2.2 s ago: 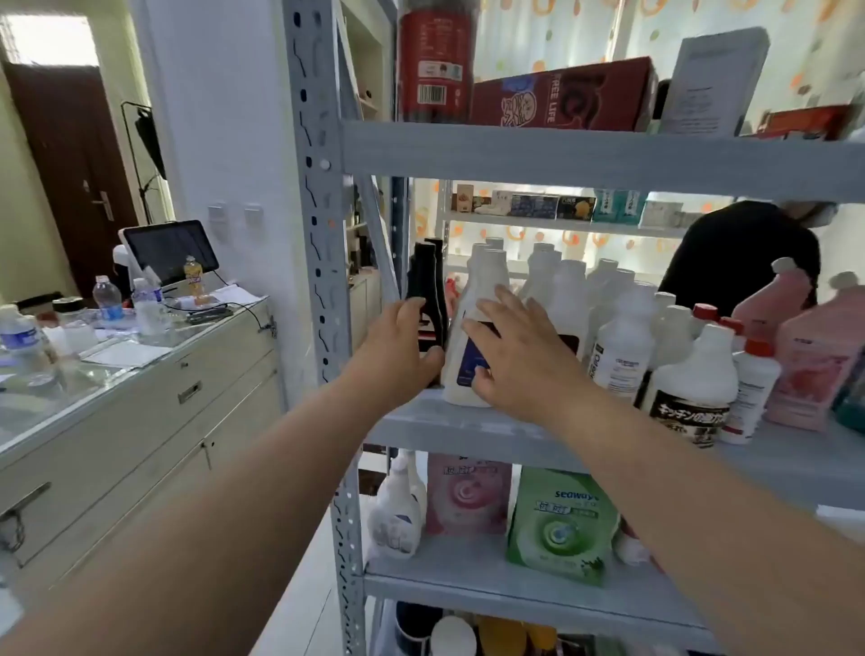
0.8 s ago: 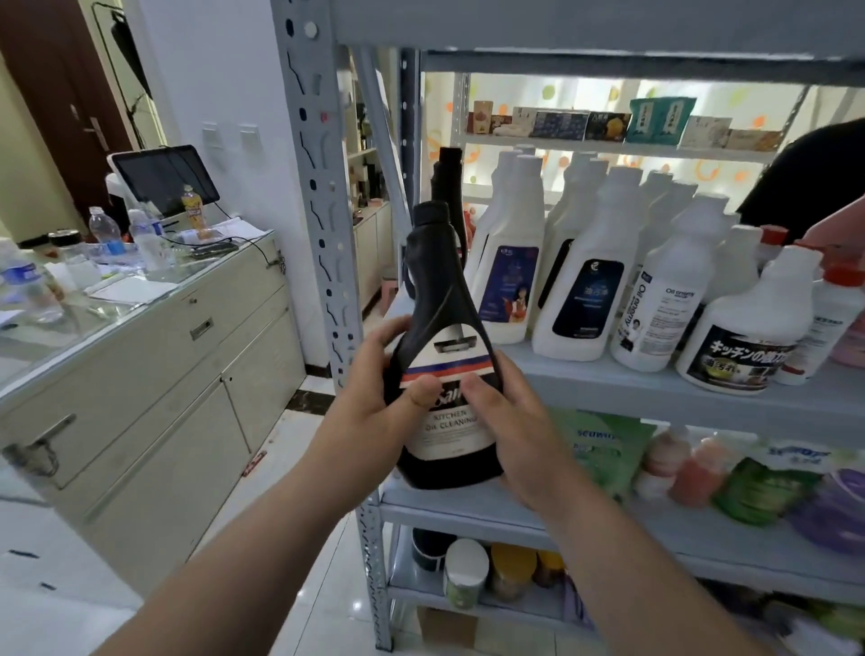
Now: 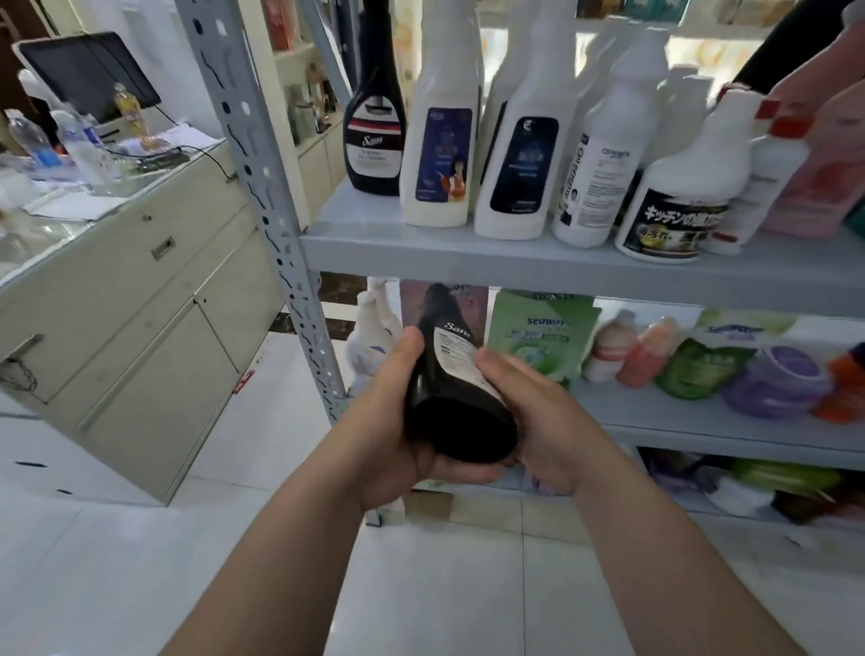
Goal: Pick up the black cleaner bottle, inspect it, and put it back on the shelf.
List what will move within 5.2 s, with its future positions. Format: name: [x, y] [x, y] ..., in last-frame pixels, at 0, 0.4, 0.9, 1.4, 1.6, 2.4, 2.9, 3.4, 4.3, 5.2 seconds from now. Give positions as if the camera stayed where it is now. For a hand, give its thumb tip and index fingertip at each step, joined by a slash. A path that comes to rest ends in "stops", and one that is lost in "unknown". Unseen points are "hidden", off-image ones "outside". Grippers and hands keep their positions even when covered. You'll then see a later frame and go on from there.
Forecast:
black Sam cleaner bottle: [451, 376] [524, 404] [618, 441] [634, 452] [642, 457] [651, 416] [498, 273] [441, 141] [443, 155] [446, 146]
black Sam cleaner bottle: [376, 111] [376, 111] [376, 111] [376, 111] [376, 111] [376, 111] [376, 111] [376, 111] [378, 113] [384, 230]
left hand: [425, 328]/[492, 364] [488, 419]/[530, 421] [602, 456]/[625, 486] [636, 479]/[674, 495] [644, 489]/[689, 511] [688, 516]/[660, 450] [447, 335]/[445, 290] [371, 162]/[370, 125] [399, 153]/[361, 137] [368, 226]/[367, 227]
right hand: [476, 355]/[448, 351] [534, 425]/[542, 361] [664, 459]/[587, 412] [696, 453]/[698, 409] [701, 452]/[711, 411] [650, 397]/[601, 410] [521, 305]/[546, 213] [436, 185]/[477, 101] [426, 191]/[477, 125] [426, 267]/[432, 222]

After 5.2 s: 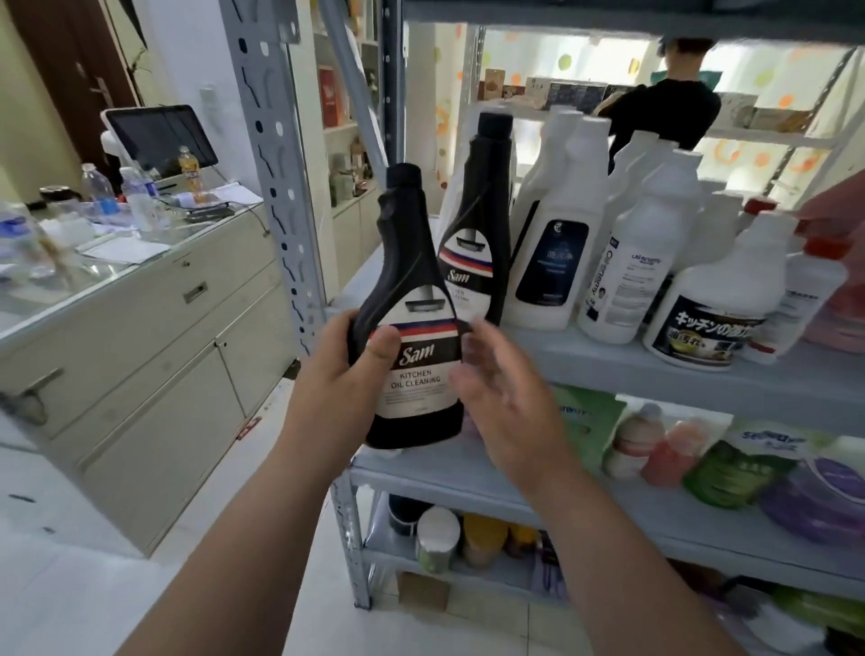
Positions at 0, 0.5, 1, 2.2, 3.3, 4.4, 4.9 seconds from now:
black Sam cleaner bottle: [408, 325] [518, 475] [409, 461] [270, 489] [265, 482] [295, 358] [351, 196]
left hand: [392, 319]/[392, 318] [449, 475]/[449, 444] [412, 467]/[430, 456] [292, 472]/[332, 497] [294, 464]/[319, 457] [339, 392]/[332, 346] [367, 250]/[347, 202]
right hand: [447, 365]/[456, 316] [519, 489]/[500, 447] [438, 475]/[435, 430] [316, 505]/[330, 445] [324, 478]/[345, 430] [392, 359]/[406, 332] [460, 288]/[513, 235]

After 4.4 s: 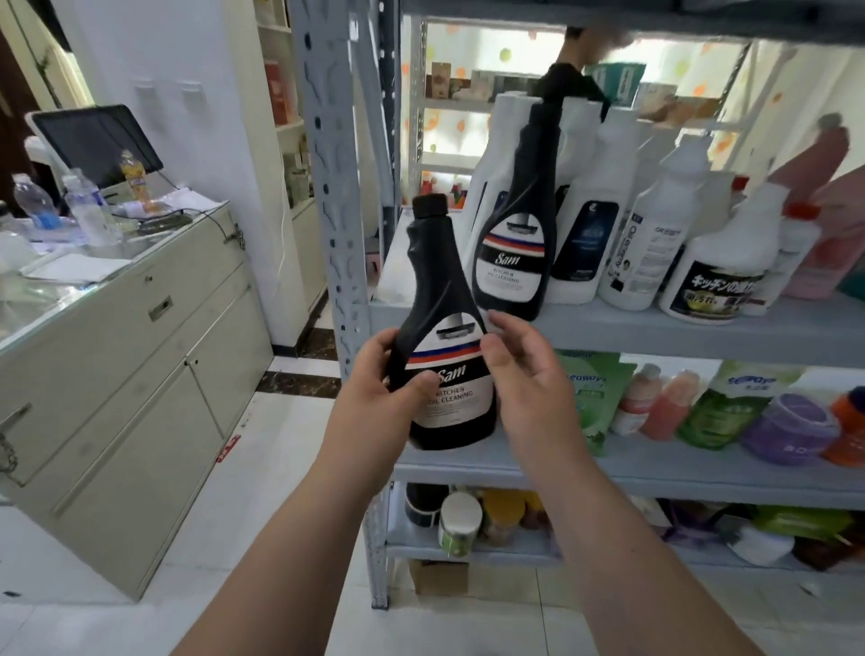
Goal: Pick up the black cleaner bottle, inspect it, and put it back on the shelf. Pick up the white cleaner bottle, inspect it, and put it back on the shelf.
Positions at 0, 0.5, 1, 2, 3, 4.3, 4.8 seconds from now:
black Sam cleaner bottle: [519, 227] [520, 227] [513, 229] [469, 222] [428, 195] stops
black Sam cleaner bottle: [441, 335] [435, 194] [426, 194] [452, 170] stops
white cleaner bottle with purple-blue label: [492, 189] [492, 189] [492, 189] [492, 189] [508, 202] [483, 270] [504, 403]
left hand: [432, 373]/[420, 331] [428, 239]/[405, 194] [414, 224]/[400, 189] [449, 270]/[442, 219] [416, 245]/[383, 198] [509, 373]/[452, 302] [455, 435]/[477, 416]
right hand: [484, 336]/[489, 311] [515, 268]/[558, 216] [519, 268]/[551, 218] [479, 258]/[505, 208] [495, 232]/[542, 169] [498, 294]/[508, 259] [507, 398]/[500, 382]

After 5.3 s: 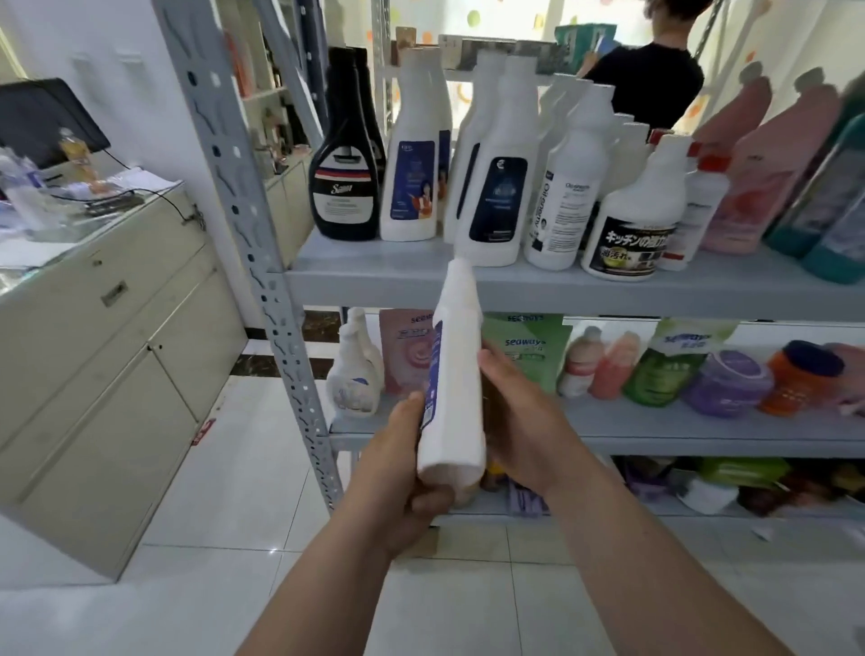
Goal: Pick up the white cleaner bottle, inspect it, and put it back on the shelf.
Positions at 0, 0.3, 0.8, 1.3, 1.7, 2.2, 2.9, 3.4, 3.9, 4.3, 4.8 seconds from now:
white cleaner bottle with purple-blue label: [453, 376] [524, 371] [489, 378] [449, 380] [425, 395] [483, 369] [385, 380] [307, 334] [336, 185] [334, 151] [334, 159]
left hand: [431, 395]/[459, 405] [503, 400]/[513, 390] [496, 420]/[496, 419] [409, 391]/[441, 403] [438, 403]/[469, 413] [430, 416]/[468, 392] [380, 411]/[411, 418] [325, 394]/[336, 358] [356, 254]/[332, 231] [354, 210]/[326, 192] [358, 232]/[312, 187]
right hand: [465, 354]/[450, 336] [504, 369]/[514, 337] [493, 359]/[468, 346] [486, 344]/[471, 321] [460, 366]/[445, 326] [497, 360]/[466, 376] [401, 381]/[388, 349] [310, 356]/[344, 281] [355, 210]/[366, 161] [397, 187]/[431, 138] [393, 190]/[443, 127]

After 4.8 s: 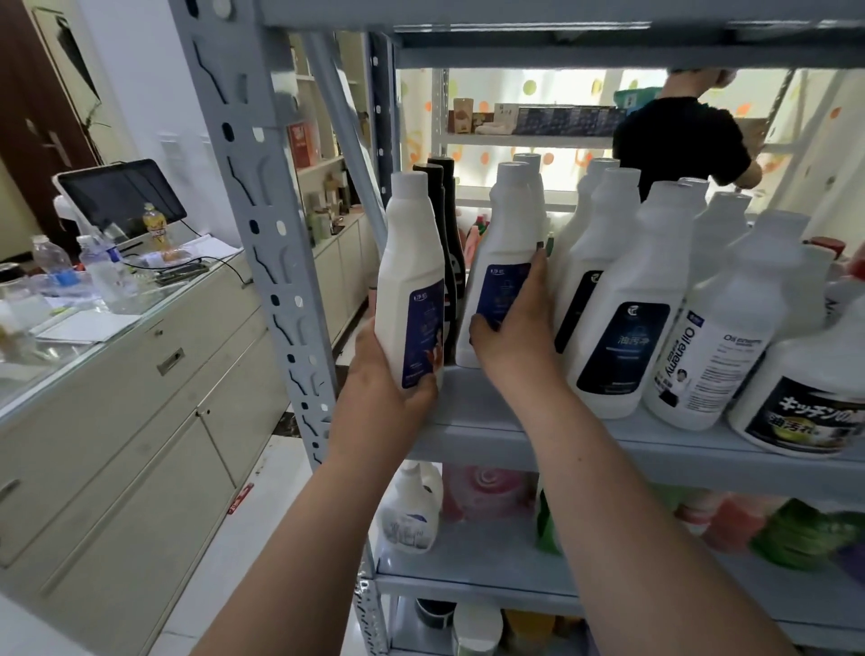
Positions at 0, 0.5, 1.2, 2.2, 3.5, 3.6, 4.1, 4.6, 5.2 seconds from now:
white cleaner bottle with purple-blue label: [500, 271] [494, 281] [504, 350] outside outside outside [580, 649] outside [476, 604]
left hand: [433, 372]/[380, 316] [433, 378]/[374, 314] [434, 455]/[410, 376] outside outside outside outside outside outside/[441, 631]
right hand: [476, 316]/[540, 244] [470, 334]/[524, 285] [486, 405]/[526, 348] [587, 652]/[549, 622] [711, 620]/[676, 552] [685, 622]/[670, 567] outside/[608, 588] [661, 631]/[579, 629] [534, 630]/[530, 530]

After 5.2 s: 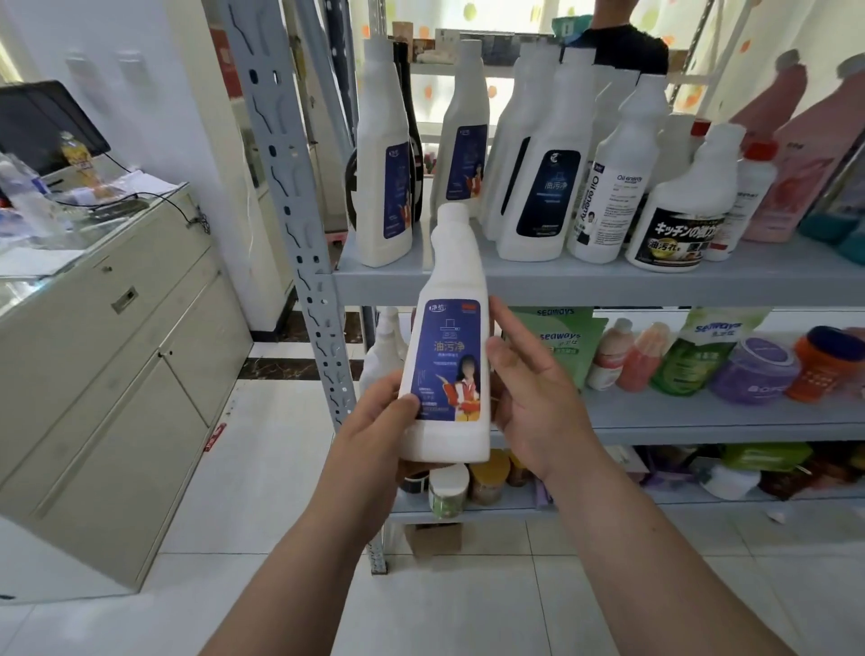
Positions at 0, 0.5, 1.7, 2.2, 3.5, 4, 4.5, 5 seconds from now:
white cleaner bottle with purple-blue label: [450, 345] [501, 241] [561, 171] [549, 177] [449, 142] [454, 132] [449, 139] [449, 139]
white cleaner bottle with purple-blue label: [462, 142] [462, 142] [475, 132] [458, 163] [380, 179] [378, 181] [410, 249] [433, 314]
left hand: [416, 394]/[428, 370] [469, 303]/[478, 264] [483, 168]/[445, 123] [471, 199]/[419, 136] [393, 213]/[363, 154] [391, 218]/[363, 191] [359, 239]/[394, 274] [450, 374]/[438, 327]
right hand: [489, 344]/[484, 300] [498, 275]/[531, 213] [543, 222]/[598, 158] [529, 221]/[591, 157] [423, 154]/[481, 99] [431, 168]/[455, 134] [446, 247]/[398, 249] [415, 324]/[437, 283]

